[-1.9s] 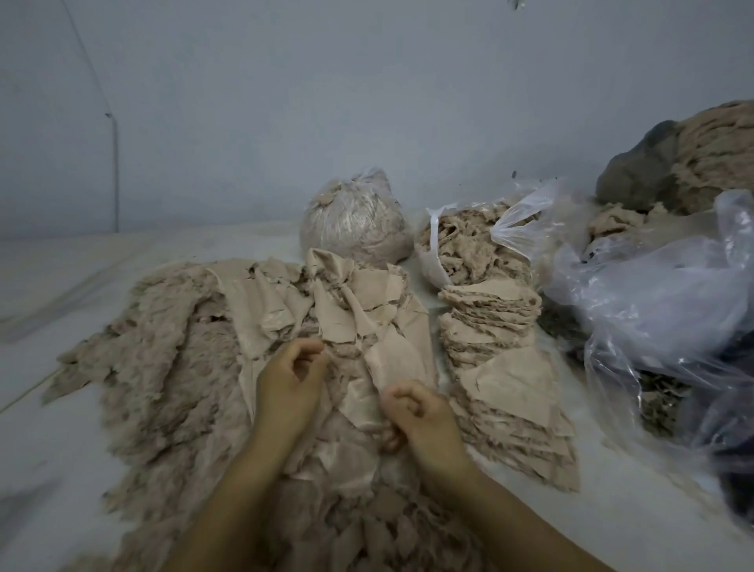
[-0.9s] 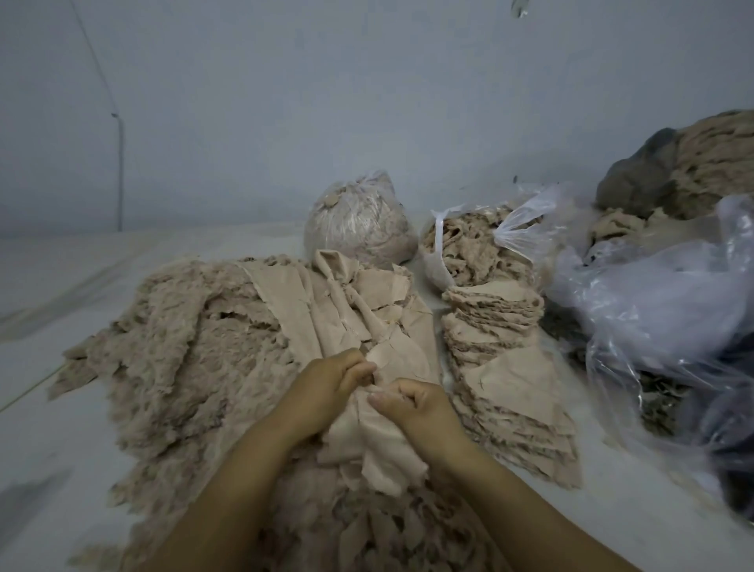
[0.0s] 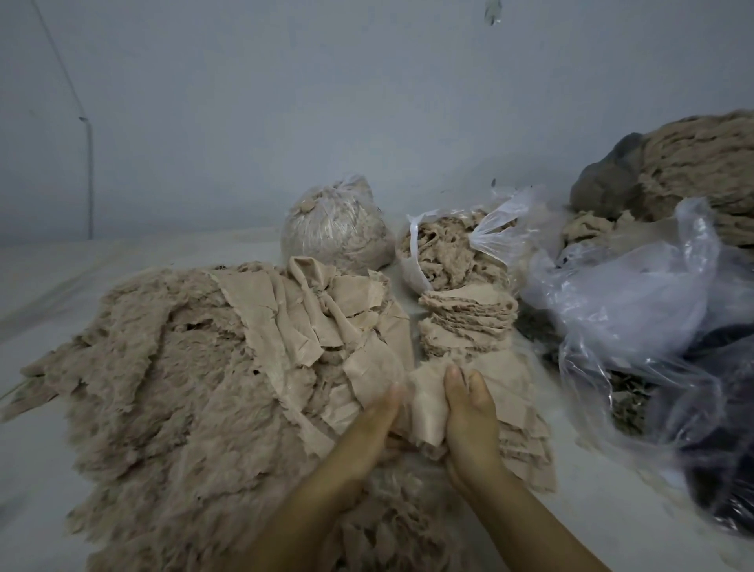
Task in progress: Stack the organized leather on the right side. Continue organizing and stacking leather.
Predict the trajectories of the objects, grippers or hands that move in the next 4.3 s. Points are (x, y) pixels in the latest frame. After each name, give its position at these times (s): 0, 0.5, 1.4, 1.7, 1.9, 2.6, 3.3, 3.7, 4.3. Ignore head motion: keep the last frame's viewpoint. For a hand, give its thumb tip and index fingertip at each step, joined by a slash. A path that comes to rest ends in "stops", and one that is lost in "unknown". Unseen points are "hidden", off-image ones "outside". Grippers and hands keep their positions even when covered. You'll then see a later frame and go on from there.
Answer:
large beige pre-cut leather sheet: (312, 316) (312, 316) (312, 316) (312, 316) (312, 316) (312, 316) (314, 318) (313, 325) (314, 343)
beige leather piece: (429, 407) (454, 421) (415, 451) (402, 437) (382, 422) (422, 421) (485, 374) stops
left hand: (402, 383)/(435, 404) (407, 385)/(426, 414) (419, 402)/(430, 422) (395, 387)/(409, 397) (373, 376)/(383, 381) (420, 369)/(431, 379) (301, 350)/(262, 342) (302, 361)/(311, 366) (270, 368)/(284, 366)
right hand: (450, 365)/(439, 383) (459, 379)/(451, 397) (458, 385)/(443, 408) (421, 406)/(433, 445) (447, 409)/(446, 446) (427, 394)/(416, 399) (381, 409)/(377, 410) (341, 364)/(320, 395) (378, 373)/(375, 376)

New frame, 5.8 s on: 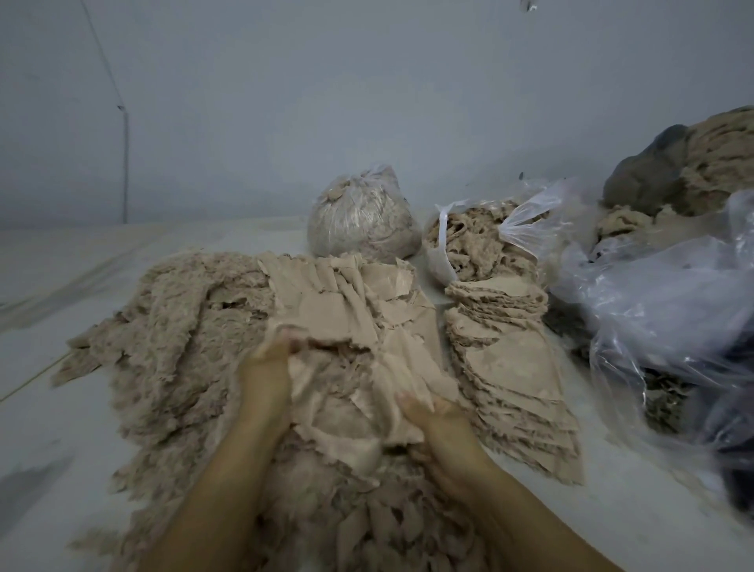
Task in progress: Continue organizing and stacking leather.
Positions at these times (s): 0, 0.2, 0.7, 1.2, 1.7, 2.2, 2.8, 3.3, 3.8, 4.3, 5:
large beige pre-cut leather sheet: (345, 321) (350, 317) (351, 316) (361, 318) (355, 312) (354, 307) (354, 307) (355, 308) (367, 306) (359, 310) (359, 299)
beige leather piece: (406, 389) (403, 391) (432, 426) (492, 389) (530, 358) (530, 358) (530, 358) (530, 358) (530, 358) hidden hidden
beige leather piece: hidden hidden hidden hidden (369, 410) (392, 424) (432, 422) (443, 405) (450, 359) (475, 339) (509, 352)
left hand: (289, 329)/(304, 338) (385, 346)/(385, 366) (337, 346)/(337, 342) (379, 383)/(385, 388) (349, 361)/(367, 361) (384, 351)/(404, 361) (422, 385)/(418, 389) (388, 363)/(392, 390) (433, 376)/(447, 388) (415, 411)/(400, 393) (369, 327)/(380, 337)
right hand: (393, 389)/(386, 392) (369, 401)/(365, 382) (431, 427)/(417, 418) (476, 358)/(478, 349) (385, 389)/(390, 376) (383, 376)/(380, 388) (423, 366)/(410, 375) (444, 356)/(443, 370) (467, 308)/(453, 323) (491, 296)/(488, 316) (400, 342)/(384, 372)

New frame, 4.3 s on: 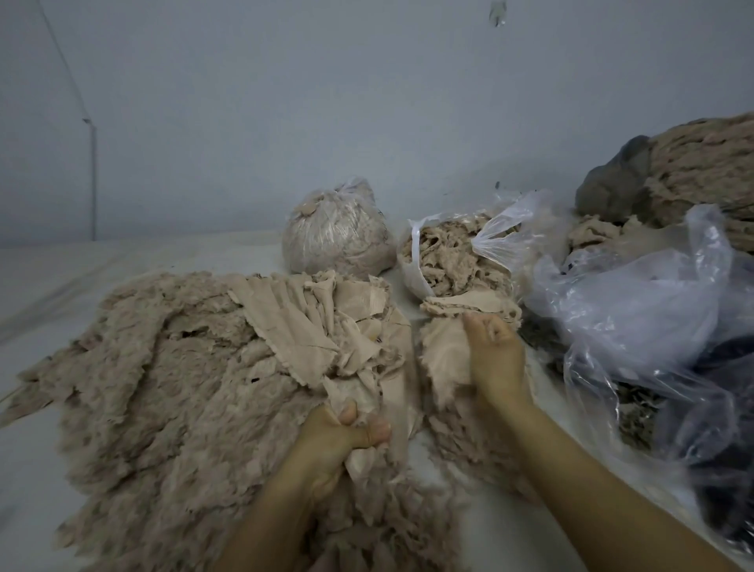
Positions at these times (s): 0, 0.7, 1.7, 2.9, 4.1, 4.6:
beige leather piece: (448, 360) (484, 370) stops
beige leather piece: hidden hidden hidden (353, 405) (402, 424) (412, 426)
left hand: (387, 439)/(373, 419) (339, 352)/(349, 362) (362, 463)/(356, 500) (314, 396)/(333, 390) (381, 377)/(402, 390) (422, 379)/(416, 397)
right hand: (463, 315)/(460, 335) (368, 368)/(353, 400) (361, 376)/(351, 379) (357, 408)/(349, 410) (396, 399)/(386, 394) (407, 380)/(393, 405)

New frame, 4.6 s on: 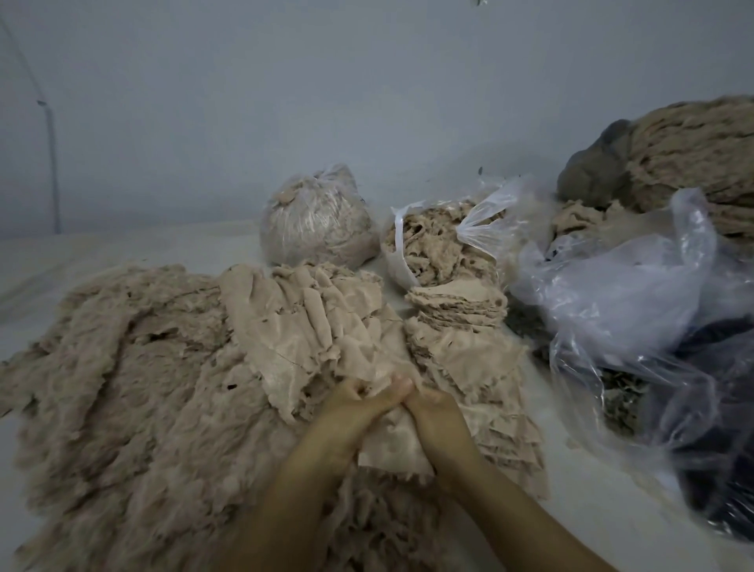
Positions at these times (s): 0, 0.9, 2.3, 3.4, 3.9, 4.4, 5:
beige leather piece: (398, 425) (452, 368) (495, 361) hidden hidden hidden hidden
beige leather piece: hidden (346, 361) (411, 397) (439, 361) (476, 349) (491, 362) (509, 362)
furry beige leather piece: hidden hidden hidden (410, 428) (410, 428) (398, 422) (425, 416)
left hand: (408, 375)/(402, 392) (347, 377)/(349, 381) (323, 337)/(342, 348) (353, 349)/(352, 342) (335, 343)/(344, 335) (394, 403)/(393, 386) (400, 369)/(399, 365)
right hand: (392, 375)/(379, 401) (454, 329)/(454, 353) (428, 347)/(418, 365) (449, 302)/(435, 326) (445, 370)/(438, 355) (479, 389)/(465, 376) (434, 361)/(431, 375)

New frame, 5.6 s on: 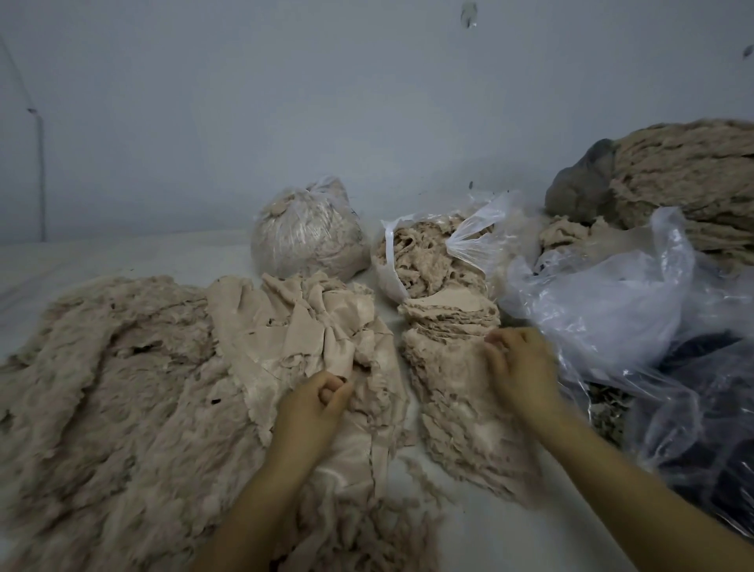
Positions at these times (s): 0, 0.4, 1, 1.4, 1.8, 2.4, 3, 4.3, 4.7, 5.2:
beige leather piece: (348, 454) (322, 448) (355, 436) (369, 443) (381, 438) (350, 449) (381, 477) (365, 498) (421, 428) (435, 453)
left hand: (349, 380)/(348, 398) (280, 388)/(299, 376) (355, 404)/(340, 444) (368, 407)/(383, 424) (375, 400)/(385, 444) (329, 399)/(334, 412) (372, 406)/(389, 427) (367, 412)/(375, 426) (318, 390)/(326, 384) (398, 400)/(424, 388)
right hand: (489, 346)/(486, 346) (350, 443)/(376, 456) (400, 397)/(381, 412) (372, 424)/(345, 429) (384, 422)/(381, 442) (401, 447)/(377, 508) (399, 430)/(380, 441) (361, 452)/(364, 467) (432, 384)/(428, 401) (423, 405)/(418, 414)

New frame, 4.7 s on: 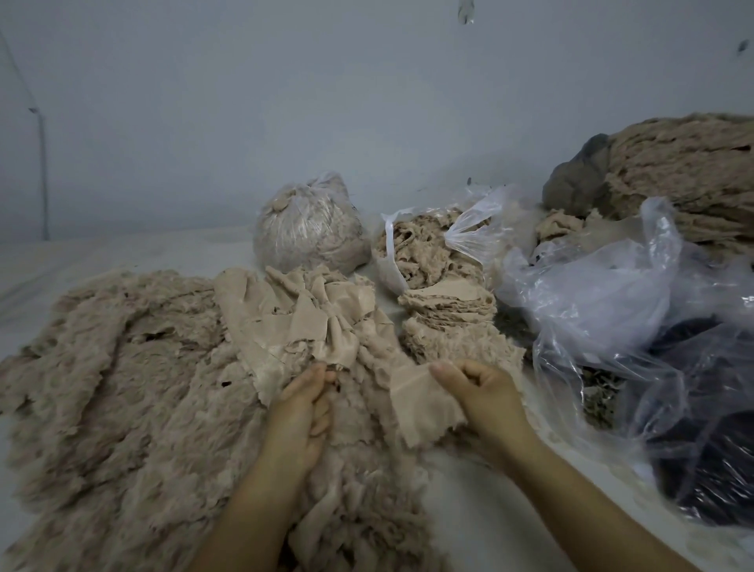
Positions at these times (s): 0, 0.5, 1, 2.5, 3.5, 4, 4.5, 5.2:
beige leather piece: (422, 403) (435, 427) (486, 356) (486, 356) (486, 356) hidden hidden hidden
beige leather piece: hidden hidden hidden (366, 423) (396, 421) (470, 353) stops
beige leather piece: hidden hidden hidden hidden hidden hidden (349, 371) (381, 405)
left hand: (324, 373)/(331, 367) (399, 382)/(424, 371) (355, 390)/(363, 410) (331, 389)/(328, 382) (380, 370)/(388, 388) (326, 352)/(326, 392) (340, 378)/(343, 397) (357, 372)/(371, 374)
right hand: (431, 364)/(428, 380) (423, 382)/(418, 391) (390, 389)/(383, 382) (384, 388)/(388, 400) (415, 354)/(390, 396) (480, 315)/(483, 318) (353, 356)/(351, 380) (374, 407)/(365, 403)

